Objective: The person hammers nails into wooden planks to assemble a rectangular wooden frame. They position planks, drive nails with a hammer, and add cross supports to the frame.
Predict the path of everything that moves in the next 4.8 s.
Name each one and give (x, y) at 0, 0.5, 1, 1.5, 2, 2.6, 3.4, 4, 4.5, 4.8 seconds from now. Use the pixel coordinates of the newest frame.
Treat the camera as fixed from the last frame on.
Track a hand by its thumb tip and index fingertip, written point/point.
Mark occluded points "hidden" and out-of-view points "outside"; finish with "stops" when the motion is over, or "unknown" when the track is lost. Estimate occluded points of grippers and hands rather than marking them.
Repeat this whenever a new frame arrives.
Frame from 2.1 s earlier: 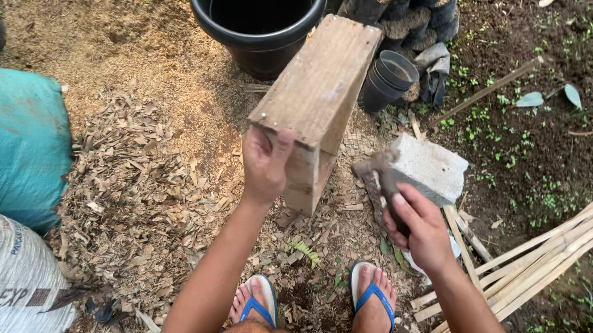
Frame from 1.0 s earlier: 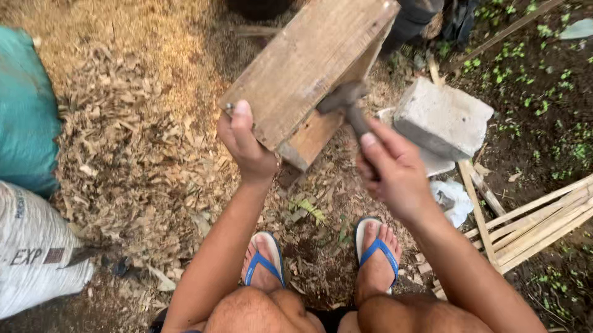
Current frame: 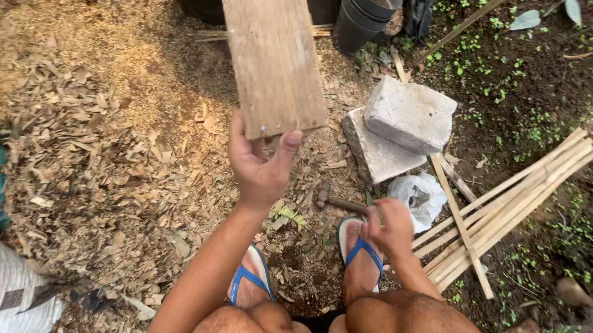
rectangular wooden frame: (276, 65) (267, 58) (261, 53) (252, 16) (237, 24) (257, 44) (296, 57) (317, 31) (287, 8) (273, 9)
ball-peen hammer: (345, 203) (342, 200) (342, 200) (342, 200) (342, 200) (342, 200) (340, 199) (348, 199) (428, 54) (383, 19)
small metal nail: hidden hidden hidden (419, 174) (225, 47) (254, 35) (346, 40) (365, 31) (361, 9) (324, 16)
left hand: (296, 134)/(272, 108) (288, 96)/(288, 85) (273, 91)/(261, 68) (264, 78)/(185, 26) (272, 76)/(261, 54) (291, 57)/(287, 54) (292, 58)/(288, 55) (310, 63)/(308, 60) (323, 63)/(321, 60) (312, 63)/(310, 62)
right hand: (373, 206)/(375, 197) (406, 203)/(412, 187) (402, 200)/(409, 188) (416, 180)/(423, 168) (286, 48)/(288, 41) (351, 95)/(347, 86) (340, 205)/(344, 194) (349, 208)/(350, 196) (439, 88)/(440, 40) (399, 42)/outside

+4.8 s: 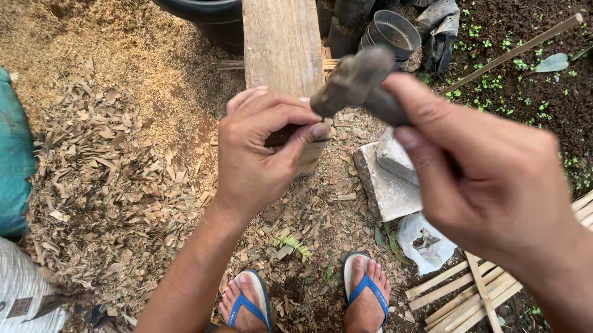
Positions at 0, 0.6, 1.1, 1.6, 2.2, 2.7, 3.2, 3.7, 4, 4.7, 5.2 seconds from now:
rectangular wooden frame: (284, 74) (287, 96) (293, 109) (254, 95) (293, 103) (310, 112) (311, 115) (309, 116) (304, 114) stops
ball-peen hammer: (389, 106) (422, 118) (431, 152) (424, 163) (412, 181) (510, 246) (408, 227) outside (413, 218) (350, 179) (372, 186)
small metal nail: (323, 119) (326, 140) (331, 163) (334, 210) (334, 210) (334, 210) (334, 210) (334, 210) (334, 210) (320, 209) (326, 207)
left hand: (319, 125)/(318, 124) (328, 147)/(322, 146) (332, 169)/(326, 169) (280, 150)/(216, 88) (312, 111)/(274, 96) (333, 121)/(295, 107) (332, 128)/(298, 114) (330, 128)/(295, 117) (324, 126)/(291, 111) (319, 121)/(278, 85) (316, 118)/(283, 85)
right hand: (407, 125)/(404, 66) (409, 158)/(388, 108) (418, 182)/(407, 130) (422, 185)/(432, 133) (416, 210)/(410, 162) (500, 252)/(515, 199) (456, 256)/(456, 215) (555, 270)/(567, 260) (447, 257)/(443, 217) (332, 202)/(343, 198) (339, 197)/(350, 199)

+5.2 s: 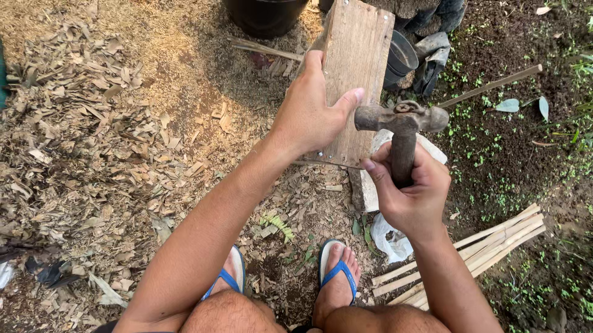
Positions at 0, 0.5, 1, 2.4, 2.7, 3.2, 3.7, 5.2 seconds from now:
rectangular wooden frame: (345, 85) (344, 86) (350, 91) (350, 80) (347, 83) (339, 86) (338, 86) (333, 83)
ball-peen hammer: (402, 148) (481, 184) (470, 158) (419, 173) (406, 174) (404, 171) (402, 173) (487, 193)
left hand: (357, 92)/(329, 61) (357, 91)/(329, 62) (357, 94)/(331, 64) (361, 151)/(364, 147) (364, 154)/(364, 151) (359, 150)/(359, 152) (356, 153)/(357, 154) (348, 113)/(320, 96)
right hand: (368, 158)/(378, 159) (492, 195)/(498, 158) (487, 184)/(489, 152) (427, 189)/(433, 158) (431, 201)/(428, 167) (424, 192)/(420, 157) (421, 193)/(416, 158) (468, 199)/(468, 174)

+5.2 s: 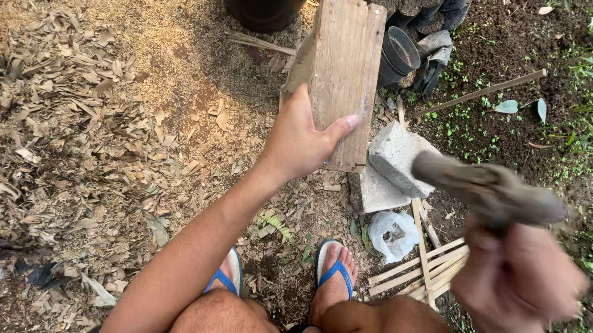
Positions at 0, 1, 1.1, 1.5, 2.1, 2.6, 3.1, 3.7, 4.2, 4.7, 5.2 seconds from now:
rectangular wooden frame: (337, 88) (339, 90) (339, 89) (339, 87) (339, 92) (339, 91) (337, 104) (313, 125) (324, 102) (298, 75) (248, 152)
ball-peen hammer: (496, 211) (562, 231) (500, 226) (392, 193) (509, 233) (473, 200) (436, 192) (356, 226) (342, 227) (336, 222) (336, 222)
left hand: (353, 120)/(324, 101) (352, 121)/(325, 101) (353, 121)/(324, 100) (353, 120)/(324, 97) (354, 124)/(326, 100) (352, 125)/(325, 100) (348, 129)/(319, 102) (285, 135)/(310, 117) (257, 102)/(271, 92) (61, 42)/(147, 49) (141, 172)/(166, 152)
right hand: (475, 215)/(477, 191) (438, 223)/(444, 204) (429, 222)/(435, 201) (432, 228)/(432, 206) (447, 219)/(449, 201) (448, 207)/(444, 202) (439, 215)/(447, 183) (359, 240)/(361, 219) (340, 242)/(341, 214) (335, 214)/(341, 192) (333, 168)/(331, 149)

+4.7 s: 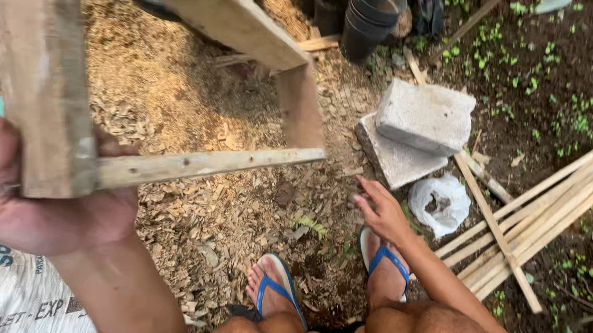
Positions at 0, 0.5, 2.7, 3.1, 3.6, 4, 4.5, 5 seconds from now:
rectangular wooden frame: (176, 93) (246, 164) hidden (242, 173) (249, 166) stops
long bamboo strip: (468, 176) (468, 176) (531, 196) (350, 163) (265, 117) (220, 118) (210, 117) (207, 120)
left hand: outside/(61, 122) (160, 211)/(174, 188) unknown
right hand: (356, 198)/(358, 173) (338, 152)/(331, 132) (561, 259)/(571, 254) (482, 207)/(485, 177) (348, 94)/(336, 84) (327, 106)/(316, 90) (313, 103)/(304, 98) (317, 100)/(307, 95)

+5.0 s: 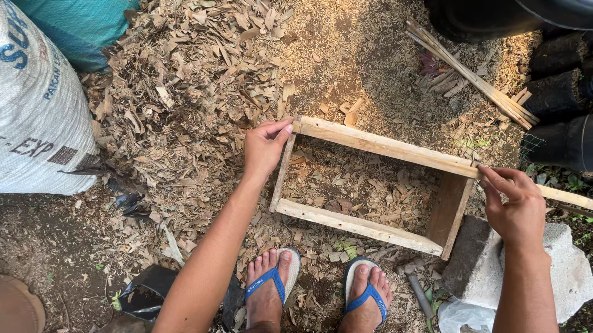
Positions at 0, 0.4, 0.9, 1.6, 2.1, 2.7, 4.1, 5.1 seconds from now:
rectangular wooden frame: (372, 187) (372, 187) (372, 187) (372, 187) (372, 187) (371, 186) (352, 208) (352, 208)
long bamboo strip: (449, 164) (455, 169) (441, 169) (430, 168) (449, 171) (442, 161) (425, 161) (400, 186)
left hand: (291, 129)/(290, 120) (292, 128)/(290, 121) (290, 125)/(282, 116) (292, 126)/(278, 114) (288, 126)/(277, 116) (287, 139)/(283, 131) (247, 149)/(243, 143) (255, 162)/(256, 160)
right hand: (484, 183)/(481, 171) (483, 183)/(479, 171) (486, 189)/(487, 175) (484, 192)/(489, 175) (496, 189)/(506, 175) (453, 198)/(461, 188) (467, 155)/(463, 159) (459, 188)/(451, 196)

